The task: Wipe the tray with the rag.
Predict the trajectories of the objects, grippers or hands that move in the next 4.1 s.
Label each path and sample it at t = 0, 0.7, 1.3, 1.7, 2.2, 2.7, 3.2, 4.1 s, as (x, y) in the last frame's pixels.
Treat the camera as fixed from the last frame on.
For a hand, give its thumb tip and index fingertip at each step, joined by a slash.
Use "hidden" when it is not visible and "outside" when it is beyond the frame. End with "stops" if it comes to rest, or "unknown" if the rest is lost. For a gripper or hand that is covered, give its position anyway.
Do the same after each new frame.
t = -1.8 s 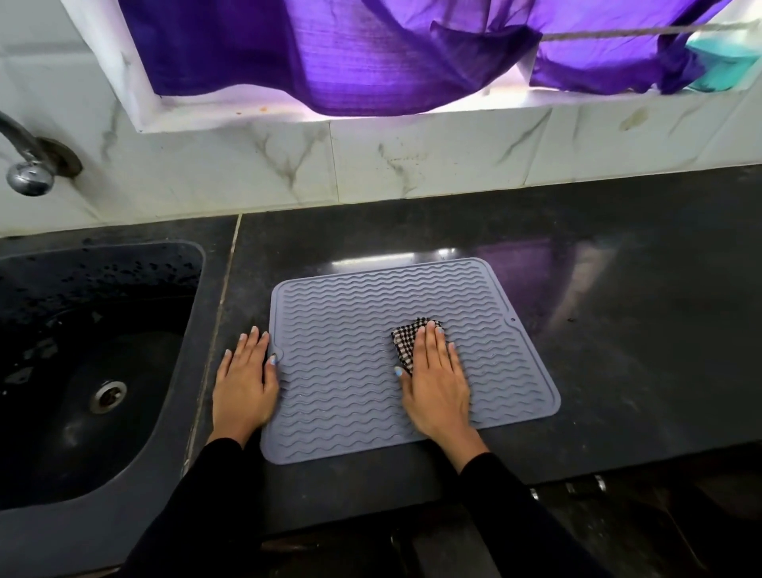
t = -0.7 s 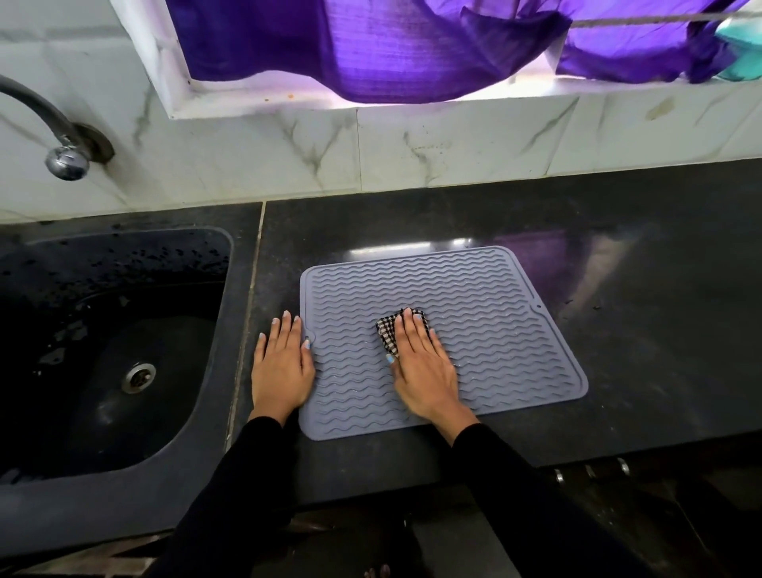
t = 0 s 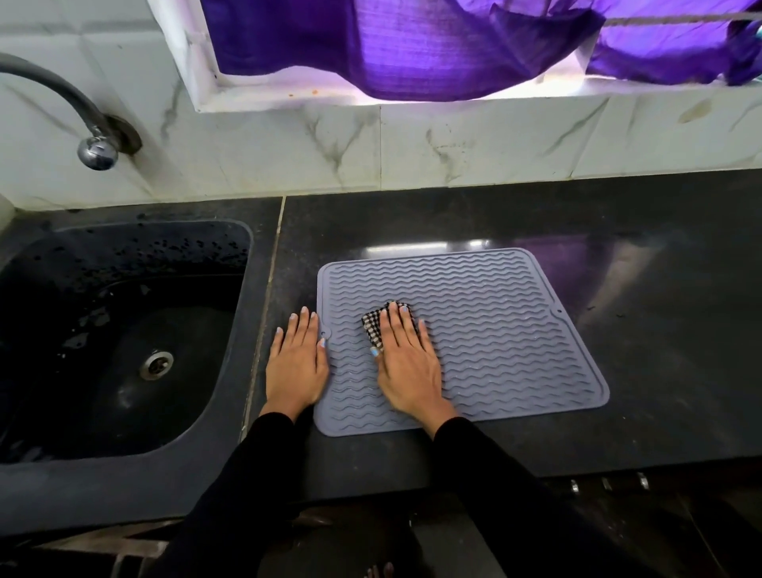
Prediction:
black-and-white checkered rag: (385, 325) (337, 340) (338, 339) (436, 328) (494, 315) (466, 352) (511, 313) (513, 293)
left hand: (320, 341)/(309, 313) (315, 351)/(311, 320) (310, 354)/(312, 320) (316, 344)/(312, 320) (323, 348)/(312, 321) (322, 346)/(312, 320) (325, 347)/(313, 321) (316, 321)/(302, 299)
right hand: (381, 348)/(386, 307) (337, 353)/(345, 316) (346, 342)/(342, 325) (436, 351)/(445, 310) (500, 318)/(495, 308) (463, 366)/(456, 328) (517, 333)/(521, 301) (505, 299)/(517, 279)

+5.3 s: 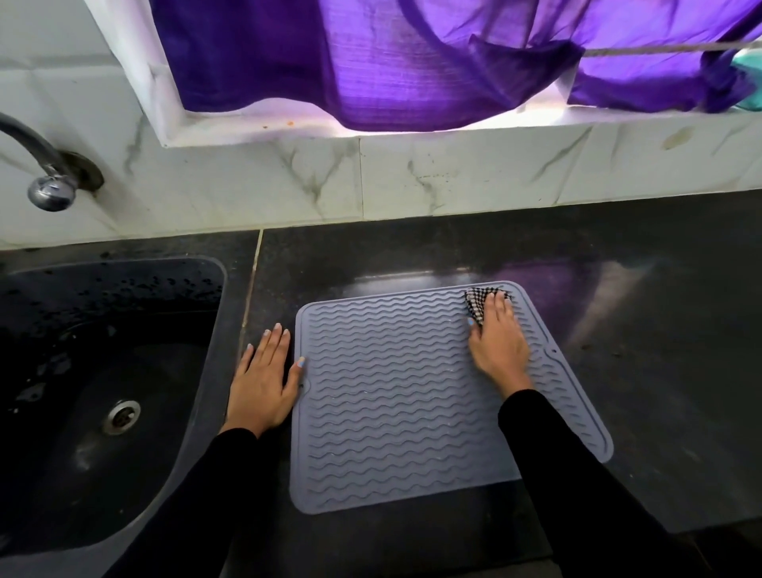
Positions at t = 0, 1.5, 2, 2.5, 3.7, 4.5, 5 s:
black-and-white checkered rag: (482, 305) (395, 309) (390, 308) (338, 326) (310, 358) (295, 381) (308, 436)
left hand: (298, 361)/(284, 331) (298, 361)/(283, 328) (298, 362)/(284, 330) (292, 360)/(283, 329) (289, 360)/(283, 329) (279, 353)/(286, 342) (276, 418)/(277, 370)
right hand: (471, 317)/(494, 291) (398, 317)/(410, 295) (396, 313)/(397, 297) (330, 347)/(347, 310) (306, 382)/(315, 337) (287, 405)/(298, 358) (307, 491)/(318, 434)

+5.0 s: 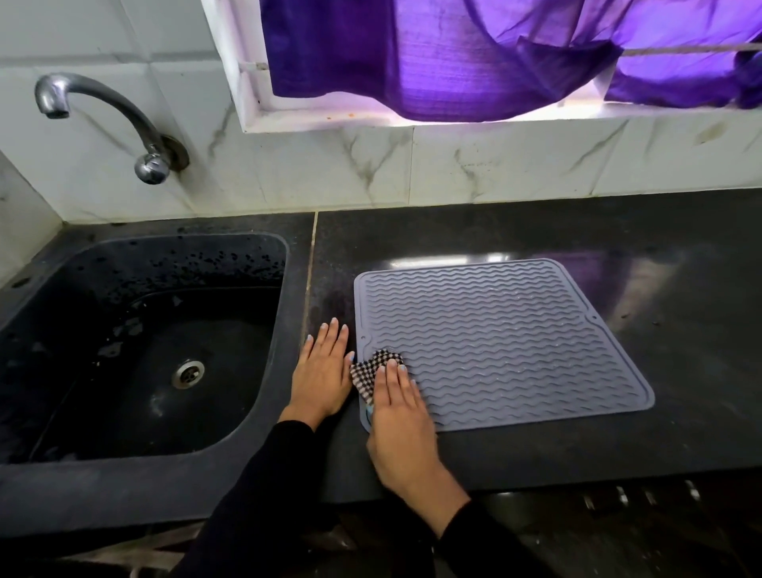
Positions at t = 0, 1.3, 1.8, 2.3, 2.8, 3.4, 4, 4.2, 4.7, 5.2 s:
black-and-white checkered rag: (375, 374) (384, 388) (412, 390) (449, 382) (422, 368) (532, 329) (453, 336) (506, 304) (483, 338) (483, 320)
left hand: (348, 356)/(341, 323) (352, 359)/(340, 331) (363, 362)/(341, 332) (369, 366)/(340, 330) (365, 346)/(344, 320) stops
right hand: (377, 418)/(382, 375) (401, 398)/(380, 373) (409, 466)/(400, 417) (457, 404)/(438, 398) (437, 409)/(411, 392) (538, 369)/(540, 315) (463, 346)/(452, 310) (509, 342)/(513, 295) (483, 358)/(490, 318) (491, 343)/(499, 306)

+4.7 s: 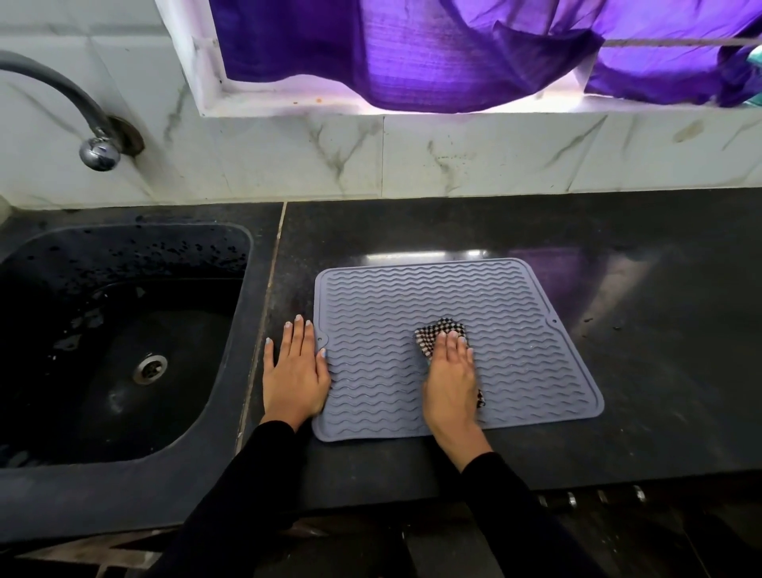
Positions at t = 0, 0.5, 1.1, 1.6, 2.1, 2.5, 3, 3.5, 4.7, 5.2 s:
black-and-white checkered rag: (442, 343) (443, 325) (466, 328) (440, 350) (447, 326) (456, 349) (445, 340) (481, 341) (520, 345) (541, 346)
right hand: (441, 363)/(450, 322) (449, 348)/(459, 311) (466, 324)/(463, 304) (427, 351)/(426, 319) (455, 341)/(445, 314) (446, 354)/(439, 318) (458, 373)/(441, 326) (490, 340)/(481, 319) (536, 351)/(524, 337) (550, 345)/(545, 335)

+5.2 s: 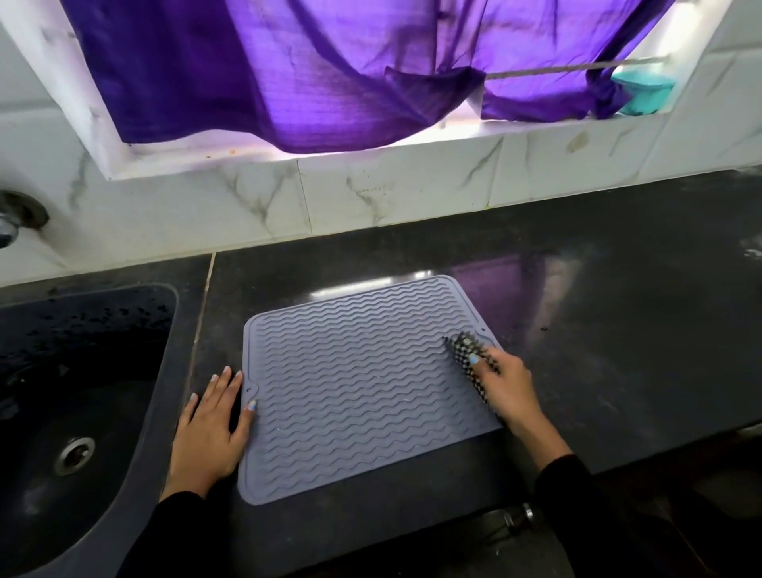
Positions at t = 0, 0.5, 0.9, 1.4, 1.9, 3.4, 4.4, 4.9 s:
black-and-white checkered rag: (469, 360) (456, 369) (468, 355) (470, 353) (464, 341) (472, 321) (416, 306) (401, 313)
left hand: (251, 404)/(239, 373) (251, 405)/(238, 374) (250, 405)/(238, 374) (249, 404)/(238, 374) (247, 404)/(237, 374) (248, 402)/(236, 373) (249, 370)/(234, 346) (248, 369)/(234, 345)
right hand: (476, 358)/(472, 349) (440, 406)/(449, 376) (470, 360)/(466, 347) (463, 360)/(464, 327) (483, 350)/(471, 335) (470, 311)/(462, 310) (426, 316)/(425, 308) (407, 318)/(411, 310)

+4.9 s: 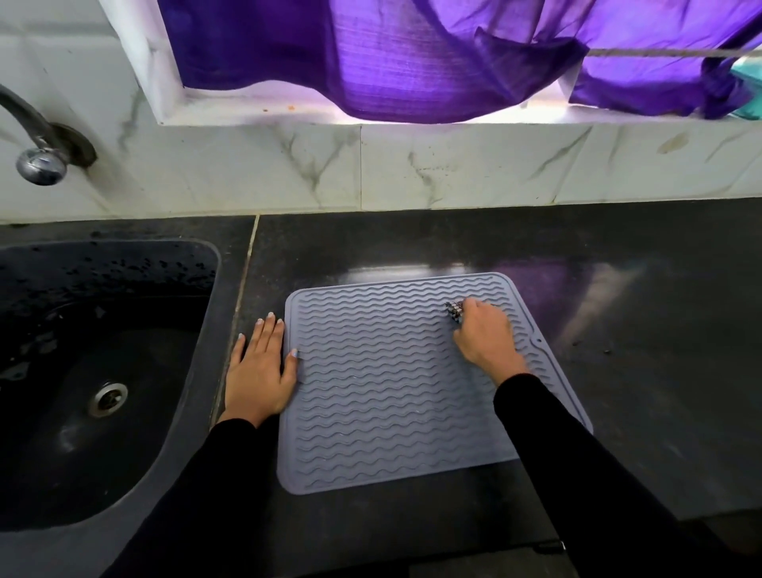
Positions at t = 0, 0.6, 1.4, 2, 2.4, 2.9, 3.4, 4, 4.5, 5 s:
black-and-white checkered rag: (456, 312) (429, 310) (426, 297) (408, 265) (362, 305) (381, 268) (324, 300) (372, 322) (332, 351) (338, 360)
left hand: (293, 350)/(277, 319) (293, 349)/(278, 320) (293, 349)/(278, 318) (287, 347)/(274, 314) (286, 347)/(278, 313) (287, 346)/(278, 314) (286, 346)/(279, 313) (287, 347)/(278, 315) (286, 348)/(279, 317) (289, 370)/(275, 335)
right hand: (462, 319)/(467, 310) (432, 320)/(433, 306) (422, 312)/(426, 301) (410, 278)/(415, 264) (344, 311)/(359, 281) (388, 280)/(389, 273) (325, 311)/(329, 298) (352, 332)/(368, 301) (325, 331)/(329, 339) (321, 379)/(330, 342)

